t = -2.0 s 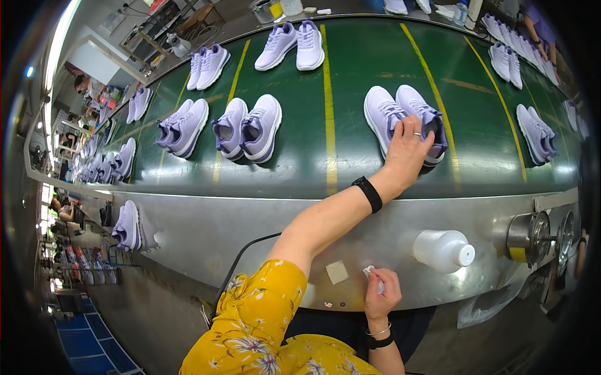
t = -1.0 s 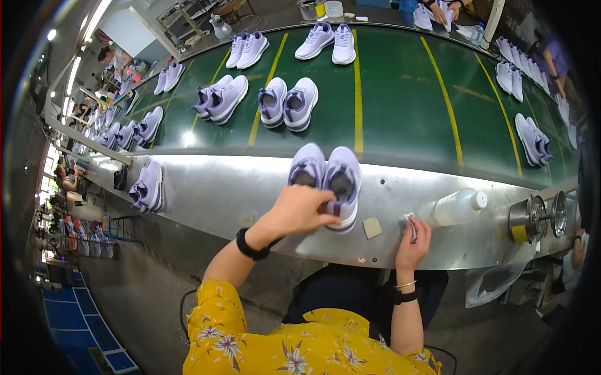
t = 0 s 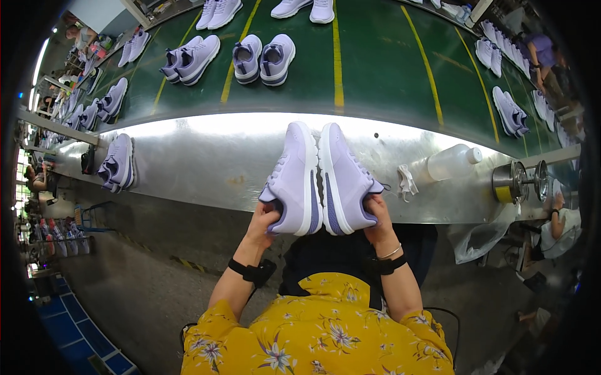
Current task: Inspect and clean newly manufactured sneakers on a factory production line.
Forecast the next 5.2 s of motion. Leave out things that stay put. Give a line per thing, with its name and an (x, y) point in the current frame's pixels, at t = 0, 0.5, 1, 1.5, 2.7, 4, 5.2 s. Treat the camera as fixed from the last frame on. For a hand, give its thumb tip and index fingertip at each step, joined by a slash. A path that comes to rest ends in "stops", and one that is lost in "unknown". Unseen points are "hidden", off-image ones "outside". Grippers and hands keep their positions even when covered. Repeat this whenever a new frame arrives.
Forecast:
lavender sneaker (left foot): (295, 180) (310, 186) (320, 189) (317, 190) (318, 179) (284, 169) (284, 169)
lavender sneaker (right foot): (346, 180) (361, 187) (369, 188) (376, 190) (360, 179) (364, 194) (355, 231)
small white cloth: (407, 182) (407, 182) (407, 182) (407, 182) (407, 182) (407, 182) (369, 213)
left hand: (280, 213)/(282, 187) (298, 223)/(308, 204) (307, 225)/(316, 203) (302, 231)/(301, 191) (310, 202)/(303, 178) (326, 184)/(315, 157) (340, 191)/(341, 191)
right hand: (362, 200)/(357, 185) (378, 202)/(358, 190) (388, 202)/(372, 188) (399, 203)/(391, 179) (366, 201)/(367, 185) (376, 220)/(382, 193) (371, 220)/(372, 213)

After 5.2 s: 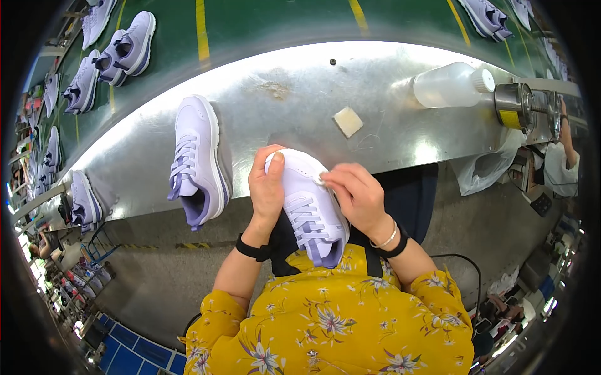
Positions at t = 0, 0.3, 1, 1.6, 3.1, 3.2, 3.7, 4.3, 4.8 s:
lavender sneaker (left foot): (199, 159) (199, 159) (199, 159) (207, 153) (224, 158) (227, 158) (210, 161) (232, 183) (233, 186)
lavender sneaker (right foot): (310, 206) (315, 206) (306, 144) (319, 118) stops
small white cloth: (324, 177) (303, 152) (493, 111) (497, 79) (471, 113) (478, 115) (487, 93) (436, 146) (309, 172)
translucent white plastic bottle: (452, 85) (452, 85) (452, 85) (456, 87) (481, 78) (476, 78) (452, 93) stops
left hand: (278, 156)/(283, 151) (283, 152)/(286, 148) (266, 67)/(274, 65) (199, 153)/(173, 124) (223, 196)/(233, 199) (224, 187)/(235, 189) (186, 179)/(191, 187) (213, 179)/(205, 191) (208, 180)/(204, 194)
right hand: (330, 185)/(327, 178) (315, 162)/(311, 155) (477, 118)/(482, 105) (484, 83)/(485, 73) (481, 100)/(471, 93) (492, 103)/(483, 95) (474, 83)/(488, 75) (444, 137)/(438, 130) (324, 169)/(322, 159)

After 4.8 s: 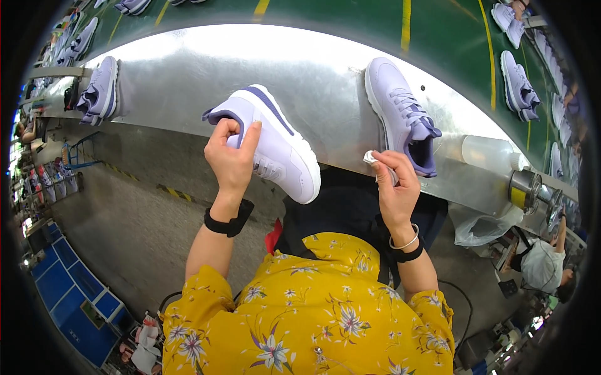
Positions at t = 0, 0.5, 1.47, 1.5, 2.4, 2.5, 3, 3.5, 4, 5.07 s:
lavender sneaker (left foot): (270, 142) (272, 141) (276, 135) (277, 135) (294, 137) (294, 139) (295, 138) (289, 139) (277, 135) (287, 115)
small white cloth: (372, 159) (313, 177) (305, 147) (305, 143) (322, 144) (330, 156) (333, 164) (324, 150) (305, 144) (414, 163)
left hand: (256, 124)/(242, 136) (261, 124)/(248, 137) (272, 118)/(258, 128) (274, 116)/(259, 126) (288, 101)/(274, 107) (286, 104)/(273, 110) (288, 100)/(274, 108) (283, 102)/(270, 108) (266, 116)/(256, 124) (229, 96)/(233, 104)
right hand: (372, 165)/(374, 156) (322, 181)/(319, 172) (315, 156)/(315, 149) (314, 152)/(314, 146) (318, 144)/(319, 139) (326, 154)/(327, 151) (327, 162)/(329, 157) (320, 151)/(321, 145) (308, 154)/(312, 147) (416, 167)/(419, 165)

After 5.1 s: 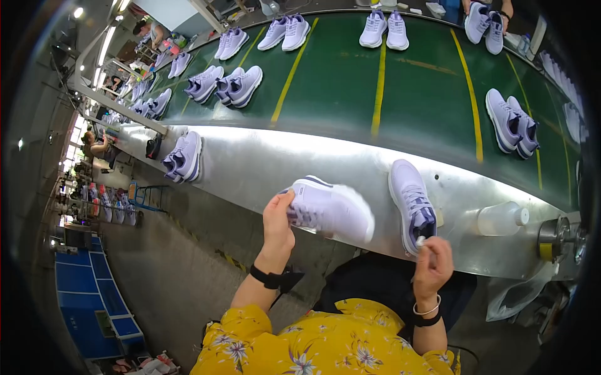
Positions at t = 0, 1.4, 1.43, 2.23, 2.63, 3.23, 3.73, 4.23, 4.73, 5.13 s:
lavender sneaker (left foot): (329, 208) (312, 94) (304, 87) (294, 91) stops
lavender sneaker (right foot): (413, 204) (350, 101) (341, 94) (325, 89) stops
lavender sneaker (left foot): (501, 120) (501, 120) (501, 120) (499, 114) (492, 113) (376, 167) (359, 199) (361, 199) (375, 222) (376, 223)
lavender sneaker (right foot): (522, 127) (522, 127) (522, 127) (521, 124) (512, 125) (409, 173) (397, 197) (398, 197) (420, 223) (422, 225)
small white cloth: (421, 241) (402, 226) (401, 226) hidden hidden (416, 224) (427, 216) (444, 221) stops
left hand: (289, 191)/(291, 197) (341, 137)/(330, 116) (334, 125)/(323, 106) (514, 149)/(527, 134) (510, 155)/(508, 137) (401, 210)/(394, 185) (355, 230)/(350, 211) (356, 226)/(346, 192) (360, 241)/(368, 222) (362, 247)/(367, 228)
right hand: (423, 244)/(425, 242) (404, 224)/(406, 221) (403, 224)/(405, 221) (398, 234)/(406, 221) (403, 231)/(409, 221) (418, 222)/(421, 220) (429, 219)/(431, 214) (406, 217)/(413, 195) (434, 243)/(420, 233) (437, 239)/(421, 229)

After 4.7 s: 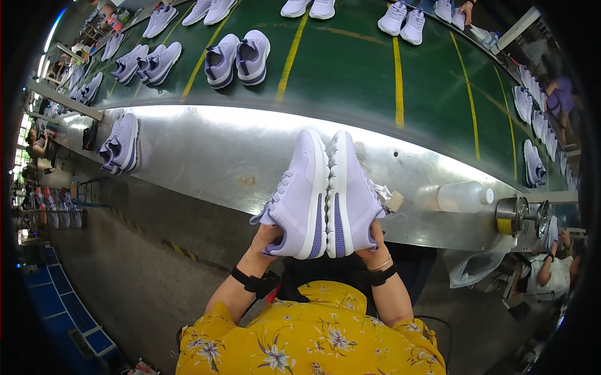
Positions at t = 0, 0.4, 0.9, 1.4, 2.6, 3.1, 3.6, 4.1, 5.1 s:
lavender sneaker (left foot): (299, 197) (301, 198) (296, 203) (293, 193) (291, 193) (289, 193) (288, 191) (290, 195) (288, 181)
lavender sneaker (right foot): (352, 195) (354, 197) (366, 203) (365, 196) (347, 181) stops
small white cloth: (381, 193) (381, 193) (381, 193) hidden (372, 188) (303, 184) (277, 175) (280, 167) (273, 175)
left hand: (284, 218)/(293, 197) (288, 225)/(293, 203) (272, 224)/(272, 192) (270, 225)/(271, 197) (296, 209)/(280, 172) stops
right hand: (370, 216)/(353, 205) (374, 211)/(355, 201) (384, 218)/(375, 201) (374, 227)/(380, 202) (378, 191)/(378, 183) (315, 184)/(303, 176) (283, 181)/(279, 176) (285, 166)/(284, 164) (274, 180)/(278, 178)

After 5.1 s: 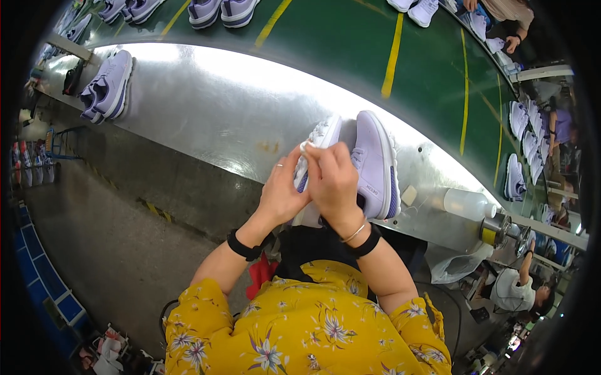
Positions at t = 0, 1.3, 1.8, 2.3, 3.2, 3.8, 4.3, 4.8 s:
lavender sneaker (left foot): (315, 155) (314, 176) (314, 162) (317, 169) (312, 167) (302, 164) (319, 168) (315, 171)
small white cloth: (305, 147) (322, 122) (307, 147) (306, 161) (498, 213) (485, 210) (467, 222) (461, 216)
translucent white plastic bottle: (469, 204) (469, 204) (469, 204) (469, 204) (469, 204) (467, 205) (490, 209) (485, 204)
left hand: (321, 186)/(302, 144) (323, 189)/(306, 143) (319, 189)/(300, 146) (323, 187)/(307, 140) (310, 180)/(295, 137) (302, 178)/(286, 136) (318, 181)/(299, 137) (321, 185)/(300, 139)
right hand: (307, 154)/(313, 153) (327, 124)/(331, 130) (310, 154)/(315, 153) (313, 165)/(312, 159) (500, 217)/(504, 213) (479, 203)/(492, 204) (478, 219)/(475, 211) (472, 212)/(466, 202)

